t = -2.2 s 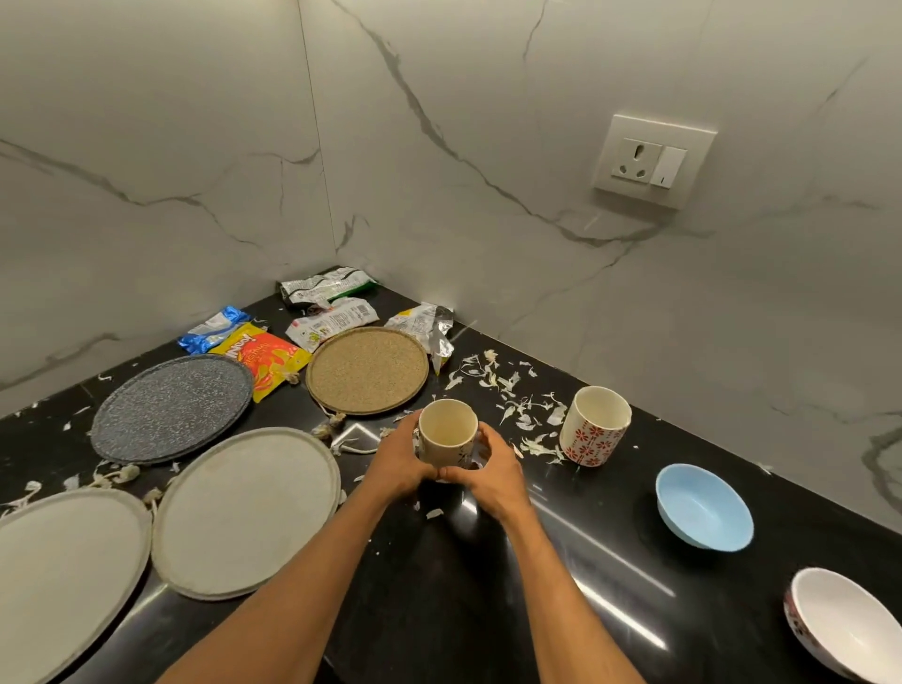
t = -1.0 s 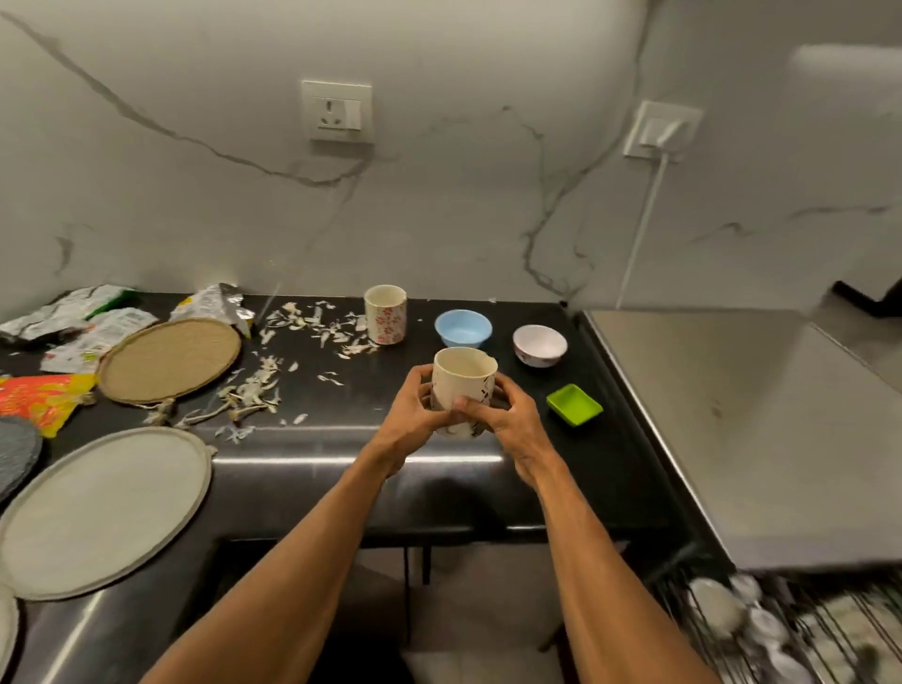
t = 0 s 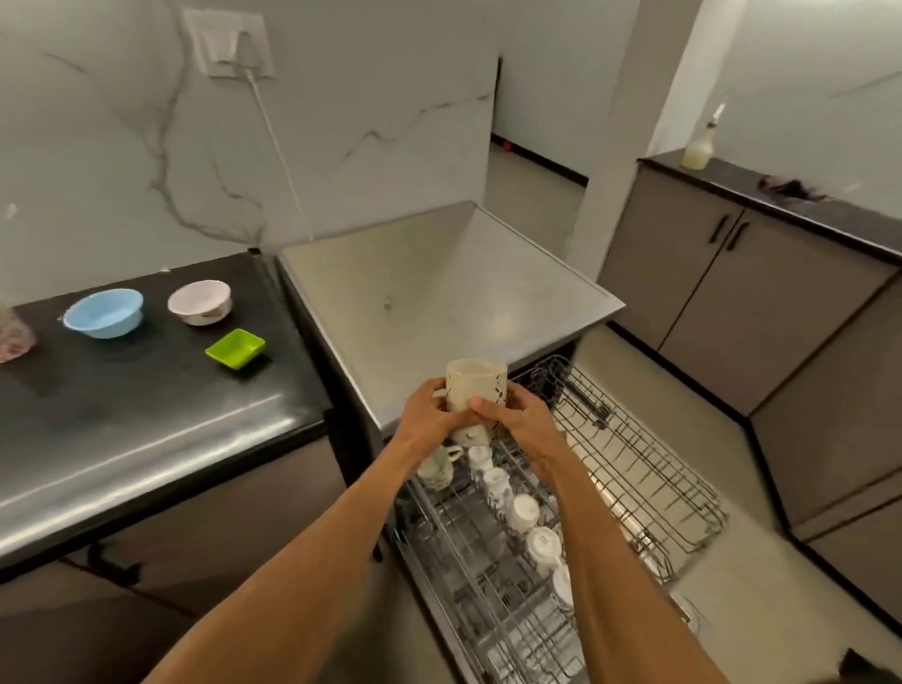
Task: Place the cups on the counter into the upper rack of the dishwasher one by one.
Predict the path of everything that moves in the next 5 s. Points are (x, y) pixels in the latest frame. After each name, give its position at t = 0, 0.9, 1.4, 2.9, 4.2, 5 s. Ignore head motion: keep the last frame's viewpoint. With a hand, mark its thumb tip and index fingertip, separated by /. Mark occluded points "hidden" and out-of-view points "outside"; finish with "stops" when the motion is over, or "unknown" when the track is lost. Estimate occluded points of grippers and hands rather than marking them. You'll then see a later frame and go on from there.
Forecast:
cream mug with black pattern: (476, 396) (474, 469) (466, 491) (457, 503) stops
left hand: (485, 419)/(456, 387) (471, 453)/(461, 456) (466, 476)/(457, 475) (431, 453)/(437, 460) outside outside
right hand: (475, 406)/(483, 386) (463, 472)/(492, 460) (475, 486)/(471, 490) (437, 447)/(443, 467) outside outside/(5, 300)

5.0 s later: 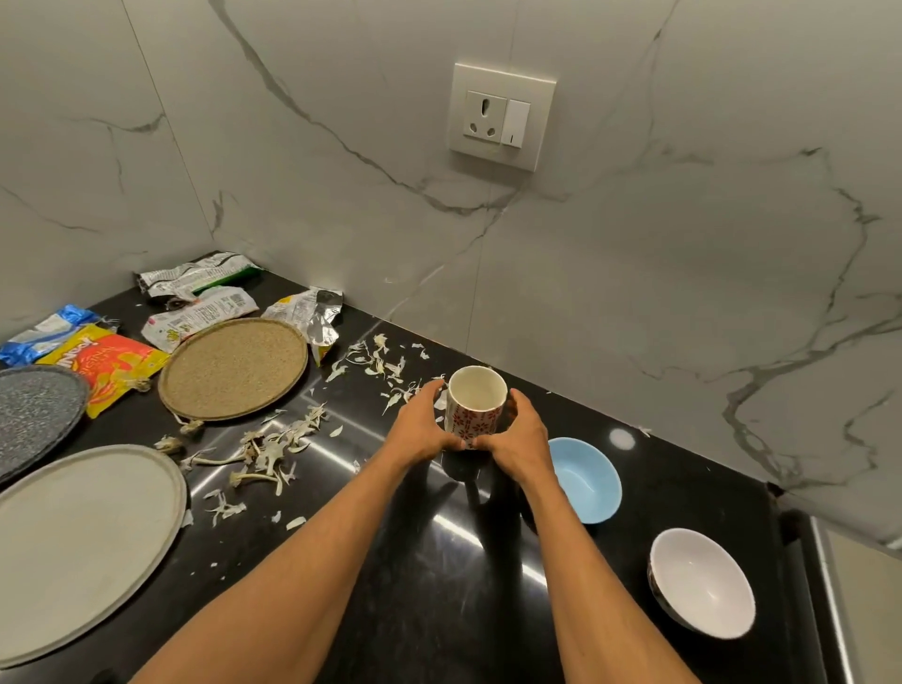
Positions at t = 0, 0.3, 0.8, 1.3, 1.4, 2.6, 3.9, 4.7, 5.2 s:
mug with red flower pattern: (475, 405) (475, 402) (476, 406) (475, 466) (482, 501) hidden outside outside outside
left hand: (468, 448)/(441, 379) (478, 444)/(458, 380) (474, 447)/(458, 382) (447, 518)/(448, 436) (448, 565)/(454, 472) unknown
right hand: (469, 443)/(506, 392) (466, 439)/(496, 387) (467, 435)/(494, 389) (456, 534)/(497, 464) (455, 579)/(504, 500) unknown

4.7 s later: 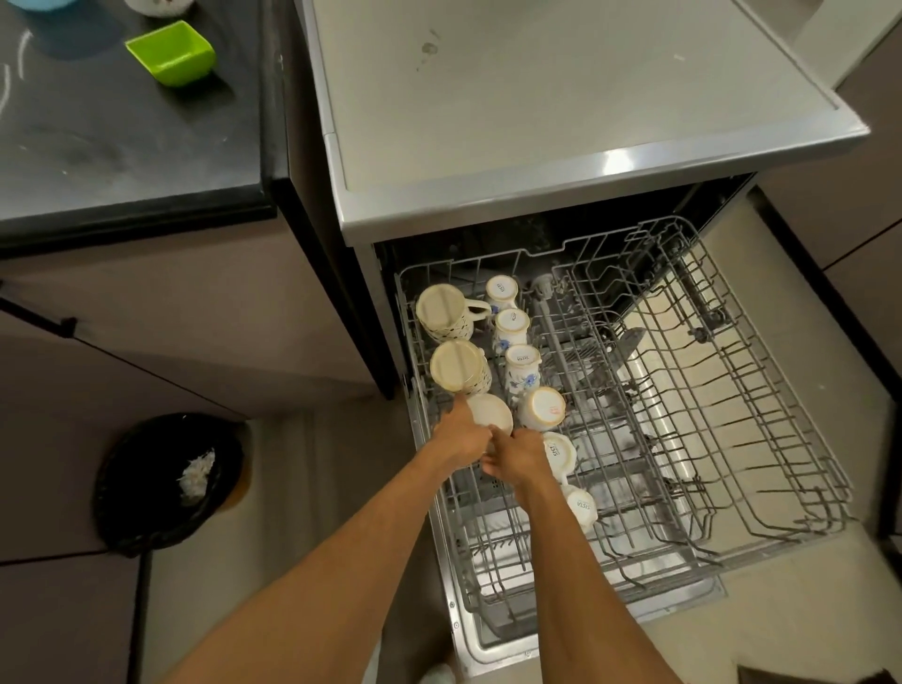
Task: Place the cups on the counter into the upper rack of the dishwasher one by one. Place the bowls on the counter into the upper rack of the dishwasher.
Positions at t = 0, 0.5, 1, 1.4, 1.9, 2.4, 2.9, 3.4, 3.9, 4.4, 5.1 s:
mug with red flower pattern: (488, 417) (472, 427) stops
white floral bowl: (159, 7) (159, 7) (159, 7) (159, 7) (159, 7) (159, 7) (159, 7) outside outside outside (709, 238)
left hand: (486, 434)/(465, 387) (447, 389)/(420, 339) (182, 256)/(170, 221) outside outside (72, 10)/outside (111, 3)/outside (130, 10)/outside outside (455, 50)/outside (680, 282)/(706, 205)
right hand: (488, 432)/(488, 445) (481, 401)/(493, 407) (203, 225)/(238, 226) outside (27, 81)/(69, 60) (122, 6)/outside (148, 2)/outside (147, 13)/outside outside (460, 72)/outside (663, 294)/(743, 248)

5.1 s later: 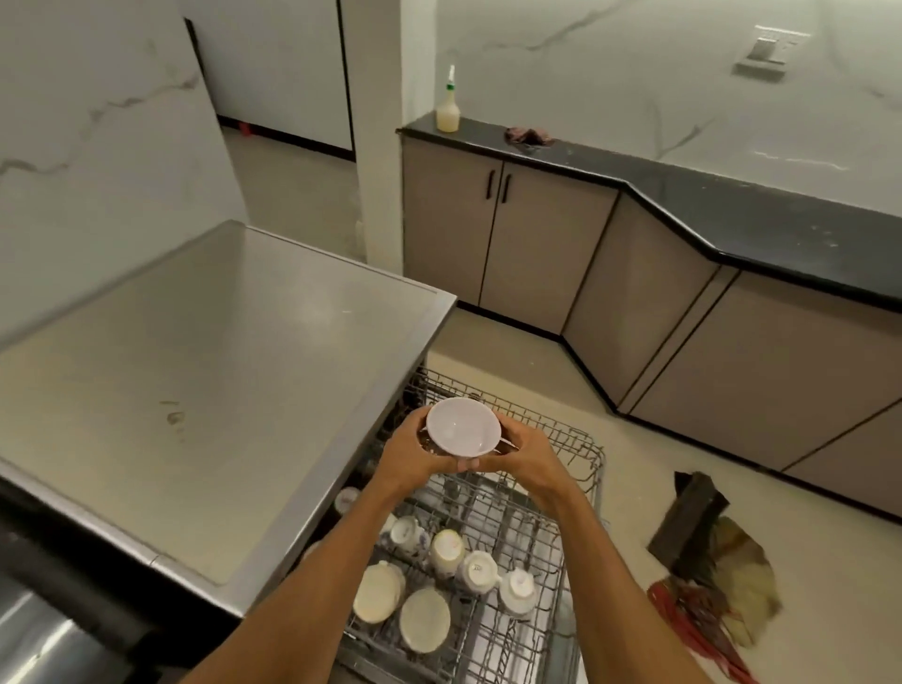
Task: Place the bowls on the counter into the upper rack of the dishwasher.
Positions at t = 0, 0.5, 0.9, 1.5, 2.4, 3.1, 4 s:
white floral bowl: (464, 429) (493, 448) (471, 448) (437, 433) (432, 436) (428, 443) (428, 443)
left hand: (476, 466)/(446, 409) (499, 468)/(469, 442) (475, 440)/(452, 445) (423, 409)/(424, 430) (413, 417)/(408, 427) (371, 466)/(391, 480) outside
right hand: (472, 472)/(477, 418) (501, 461)/(507, 446) (489, 454)/(484, 437) (445, 425)/(454, 436) (448, 436)/(448, 446) (379, 481)/(378, 494) outside

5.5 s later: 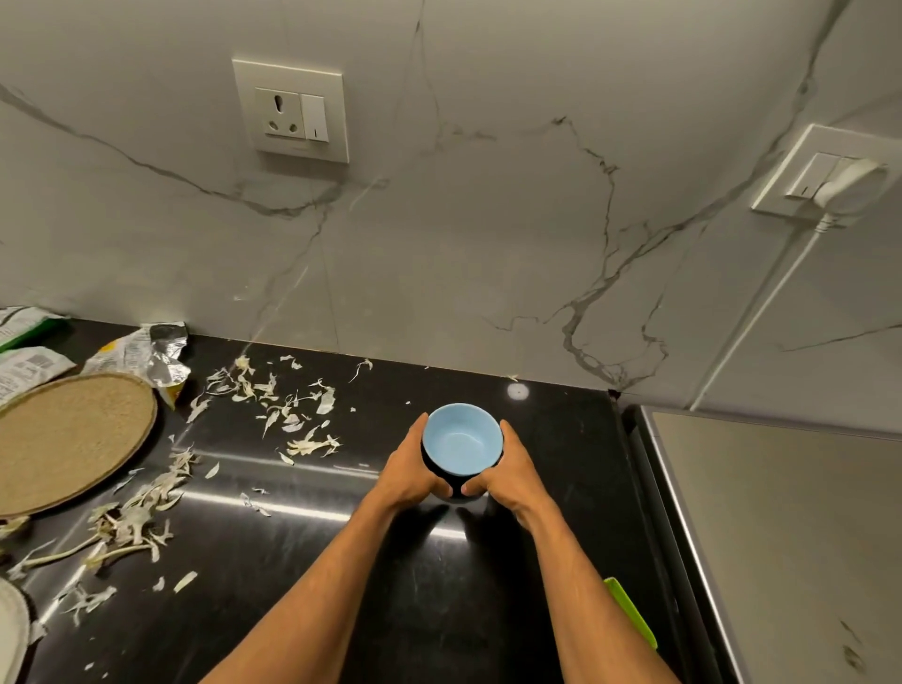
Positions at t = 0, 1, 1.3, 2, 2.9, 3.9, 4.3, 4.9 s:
light blue bowl: (462, 440) (585, 546) (624, 589) outside outside outside outside outside
left hand: (451, 494)/(445, 424) (595, 608)/(540, 499) (627, 654)/(577, 533) outside outside outside outside outside
right hand: (460, 495)/(486, 430) (570, 596)/(594, 509) (613, 653)/(636, 549) outside outside outside outside outside

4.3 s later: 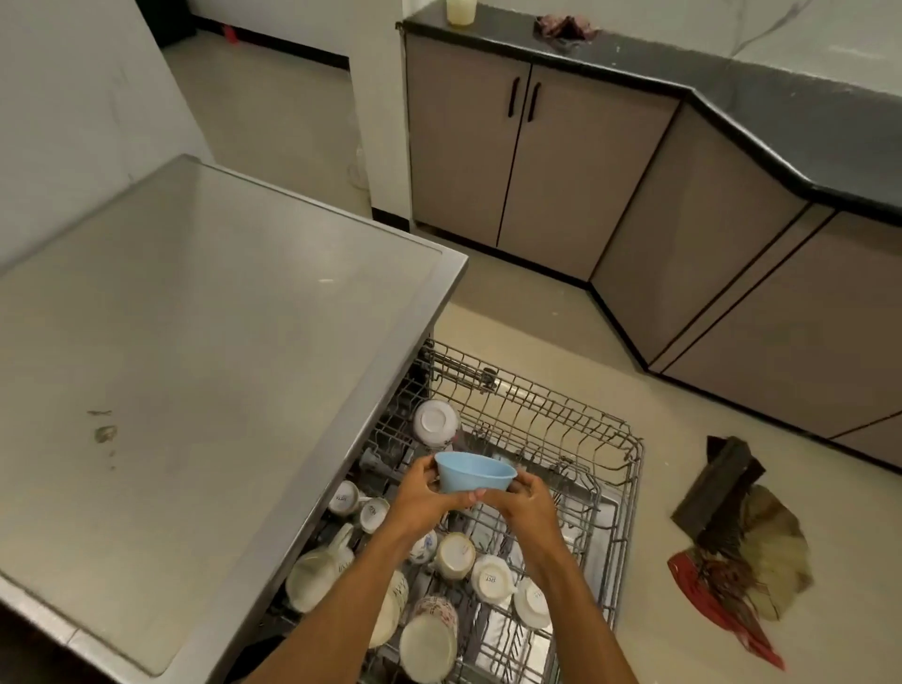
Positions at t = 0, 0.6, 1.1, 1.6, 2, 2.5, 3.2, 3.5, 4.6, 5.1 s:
light blue bowl: (475, 472) (488, 442) (485, 445) (487, 449) (488, 447) (488, 428) stops
left hand: (481, 499)/(447, 461) (488, 437)/(469, 428) (468, 419)/(470, 435) (470, 422)/(471, 435) (471, 426)/(472, 432) (439, 446)/(439, 452) outside outside outside outside
right hand: (474, 499)/(501, 472) (504, 433)/(500, 446) (504, 426)/(507, 452) (501, 440)/(504, 458) (502, 441)/(508, 461) (465, 443)/(466, 467) (184, 619)/(176, 639) outside outside outside

